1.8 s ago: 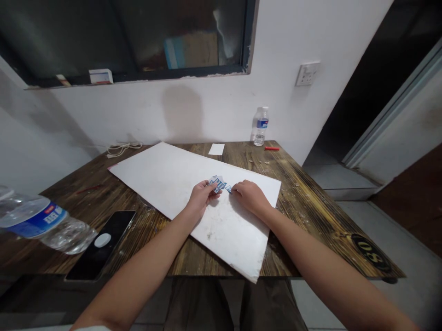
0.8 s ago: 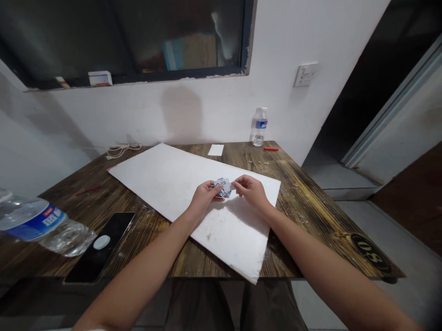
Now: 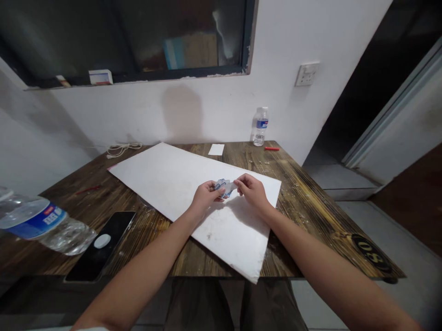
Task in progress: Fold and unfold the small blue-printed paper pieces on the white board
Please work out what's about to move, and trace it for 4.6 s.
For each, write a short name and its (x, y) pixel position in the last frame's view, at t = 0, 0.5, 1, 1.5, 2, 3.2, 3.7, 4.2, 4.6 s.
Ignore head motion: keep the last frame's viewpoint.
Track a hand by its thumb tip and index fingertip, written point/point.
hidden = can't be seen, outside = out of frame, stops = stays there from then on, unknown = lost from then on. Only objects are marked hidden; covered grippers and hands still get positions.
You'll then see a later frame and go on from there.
right hand: (235, 180)/(237, 185) (227, 191)/(228, 192) (230, 190)/(227, 190) (227, 201)/(226, 182) (231, 199)/(226, 191) (230, 187)/(233, 186) (228, 191)/(229, 186) (229, 189)/(235, 192) (229, 195)/(231, 191)

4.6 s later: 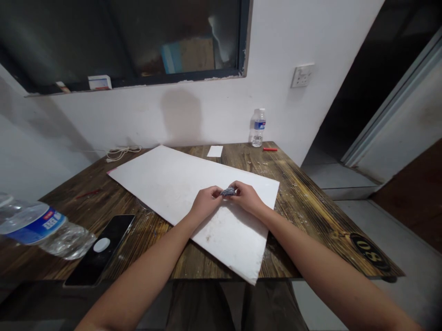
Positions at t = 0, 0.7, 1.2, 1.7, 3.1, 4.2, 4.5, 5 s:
small blue-printed paper pieces: (228, 191) (226, 195) (226, 195) (226, 194) (223, 189) (206, 182) stops
left hand: (222, 197)/(225, 197) (222, 201)/(226, 196) (224, 202)/(226, 194) (221, 198)/(225, 194) (226, 192)/(224, 189) (216, 185)/(209, 176) (216, 181)/(212, 182) (212, 176)/(209, 185)
right hand: (228, 197)/(229, 192) (228, 201)/(231, 198) (229, 201)/(230, 196) (230, 198)/(229, 196) (227, 189)/(227, 186) (236, 180)/(239, 175) (235, 183)/(239, 171) (235, 179)/(239, 180)

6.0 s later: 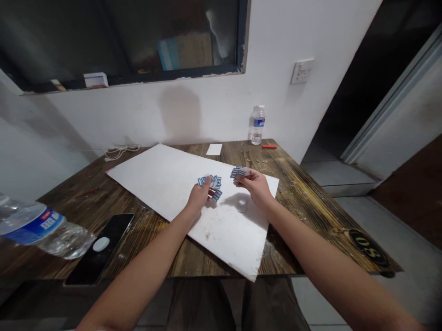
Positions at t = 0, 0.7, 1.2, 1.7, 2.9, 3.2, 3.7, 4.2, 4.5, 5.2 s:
small blue-printed paper pieces: (211, 185) (207, 178) (209, 179) (206, 178) (219, 196) (219, 196) (221, 193) (220, 192) (220, 189) (224, 196)
small blue-printed paper pieces: (239, 174) (237, 174) (230, 184) (228, 184) (228, 184) (228, 184) hidden hidden hidden (234, 170)
left hand: (211, 175)/(216, 187) (213, 181)/(211, 181) (215, 181)/(208, 173) (211, 180)/(202, 171) (217, 181)/(214, 165) (215, 179)/(214, 166) (224, 204)/(225, 190) (221, 198)/(226, 191) (221, 187)/(221, 179) (219, 185)/(215, 177)
right hand: (236, 176)/(237, 173) (236, 175)/(237, 177) (236, 176)/(237, 171) (238, 173)/(233, 174) (265, 170)/(230, 161) (243, 173)/(230, 162) (224, 205)/(223, 182) (226, 203)/(225, 197) (225, 191)/(230, 195) (237, 173)/(234, 174)

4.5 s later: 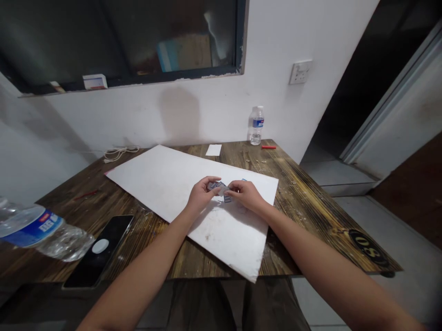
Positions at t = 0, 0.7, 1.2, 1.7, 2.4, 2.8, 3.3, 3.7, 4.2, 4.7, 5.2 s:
small blue-printed paper pieces: hidden (233, 171) (234, 170) (224, 182) (223, 182) (222, 183) (234, 174) (236, 174) hidden hidden hidden
left hand: (221, 188)/(220, 180) (219, 185)/(215, 178) (222, 186)/(218, 178) (223, 187)/(219, 182) (222, 187)/(219, 185) (224, 190)/(221, 184) (217, 181)/(214, 181) (215, 180)/(213, 177) (218, 187)/(218, 183) (222, 201)/(226, 195) (216, 184)/(218, 180)
right hand: (225, 192)/(230, 195) (237, 174)/(234, 174) (238, 173)/(240, 174) (229, 183)/(231, 183) (227, 186)/(228, 183) (226, 185)/(230, 187) (240, 172)/(239, 177) (242, 171)/(240, 171) (234, 177)/(233, 175) (230, 198)/(225, 194) (232, 182)/(231, 183)

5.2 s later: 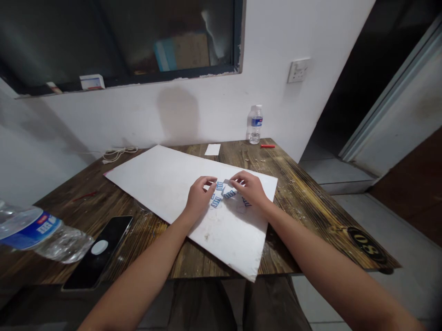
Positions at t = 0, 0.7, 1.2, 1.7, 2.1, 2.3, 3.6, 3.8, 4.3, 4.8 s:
left hand: (215, 184)/(217, 180) (219, 194)/(222, 189) (220, 199)/(221, 195) (217, 192)/(221, 189) (222, 201)/(227, 198) (221, 197)/(224, 194) (222, 201)/(223, 190) (223, 200)/(228, 190) (226, 204)/(231, 198) (226, 202)/(223, 207)
right hand: (231, 181)/(230, 183) (226, 199)/(223, 189) (228, 192)/(227, 194) (231, 178)/(234, 186) (228, 181)/(231, 187) (231, 178)/(234, 183) (230, 191)/(231, 179) (240, 180)/(236, 177) (236, 186)/(233, 182) (247, 192)/(243, 181)

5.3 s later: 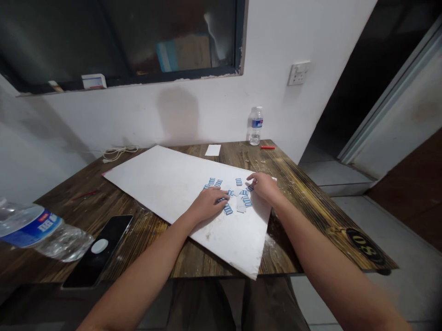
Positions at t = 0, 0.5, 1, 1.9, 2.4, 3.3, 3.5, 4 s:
left hand: (226, 202)/(231, 199) (225, 201)/(230, 199) (234, 221)/(245, 216) (235, 223)/(242, 223) (235, 223)/(235, 225) (235, 224)/(238, 221) (235, 221)/(237, 221) (209, 184)/(213, 180)
right hand: (254, 184)/(247, 180) (242, 186)/(243, 181) (240, 194)/(241, 181) (242, 200)/(241, 184) (244, 195)/(242, 182) (245, 194)/(242, 186) (249, 189)/(242, 185) (241, 187)/(239, 188)

